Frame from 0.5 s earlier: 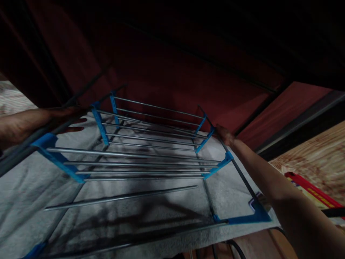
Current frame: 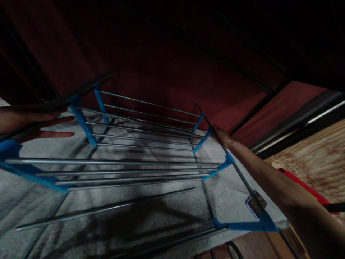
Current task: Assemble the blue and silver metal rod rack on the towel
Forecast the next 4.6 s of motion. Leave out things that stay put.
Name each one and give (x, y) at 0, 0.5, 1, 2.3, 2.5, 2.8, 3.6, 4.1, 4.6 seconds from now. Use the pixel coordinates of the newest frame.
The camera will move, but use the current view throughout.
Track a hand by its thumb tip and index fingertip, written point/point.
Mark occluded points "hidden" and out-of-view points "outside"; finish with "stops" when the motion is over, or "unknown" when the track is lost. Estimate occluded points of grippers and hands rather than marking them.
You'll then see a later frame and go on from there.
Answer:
silver metal rod: outside outside outside outside outside outside (154, 255) (155, 255) hidden
blue and silver rod rack: (141, 162) (142, 169) (146, 170) (153, 184) stops
right hand: (212, 124)/(210, 126) (229, 138)/(221, 141) (226, 145)/(218, 148) outside/(214, 239) outside/(218, 254) (236, 252)/(225, 244) (226, 248)/(218, 235) (230, 251)/(221, 235) (170, 221)/(165, 214)

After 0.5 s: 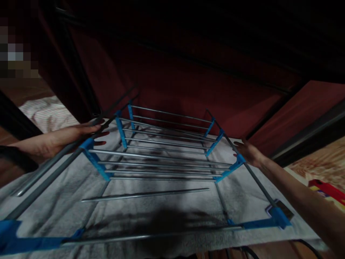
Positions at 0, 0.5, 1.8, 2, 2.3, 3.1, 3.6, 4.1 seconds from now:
silver metal rod: (81, 139) (80, 149) (159, 253) (158, 258) (157, 244) (174, 228) (175, 226) outside
blue and silver rod rack: (164, 160) (167, 161) (173, 170) stops
right hand: (240, 139)/(232, 142) (236, 146)/(229, 149) (234, 237)/(222, 215) (238, 235)/(226, 226) (243, 230)/(233, 224) (235, 229)/(228, 220) (239, 232)/(231, 220) (186, 207)/(182, 202)

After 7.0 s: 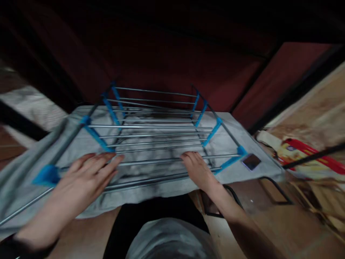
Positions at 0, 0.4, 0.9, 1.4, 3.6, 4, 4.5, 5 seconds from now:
silver metal rod: (151, 161) (167, 164) (168, 165) (169, 166) (162, 163) (162, 163) hidden hidden
blue and silver rod rack: (155, 132) (155, 132) (159, 135) (159, 135) (158, 135) (160, 140) (161, 149) (166, 150)
left hand: (115, 175)/(126, 158) (26, 175)/(19, 160) (53, 164)/(69, 168) (47, 164)/(68, 166) (144, 121)/(143, 114) (164, 118)/(168, 112) (174, 110)/(176, 111) (178, 111)/(179, 112)
right hand: (185, 164)/(179, 160) (186, 167)/(182, 163) (186, 168)/(183, 164) (186, 169)/(183, 165) (225, 121)/(224, 121) (221, 113)/(218, 114) (208, 103)/(207, 103) (205, 101)/(202, 103)

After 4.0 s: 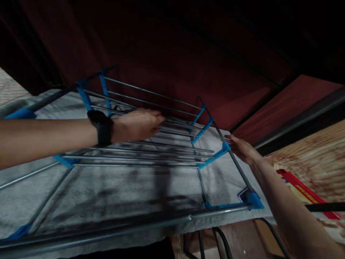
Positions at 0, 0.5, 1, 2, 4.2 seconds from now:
blue and silver rod rack: (148, 150) (147, 160) (152, 163) (158, 158) (155, 161)
left hand: (156, 132)/(163, 125) (172, 121)/(175, 123) (176, 123)/(177, 124) (181, 117)/(179, 118) (169, 101)/(170, 104)
right hand: (228, 137)/(224, 137) (213, 121)/(211, 120) (209, 117)/(206, 118) (209, 117)/(206, 120) (202, 107)/(201, 106)

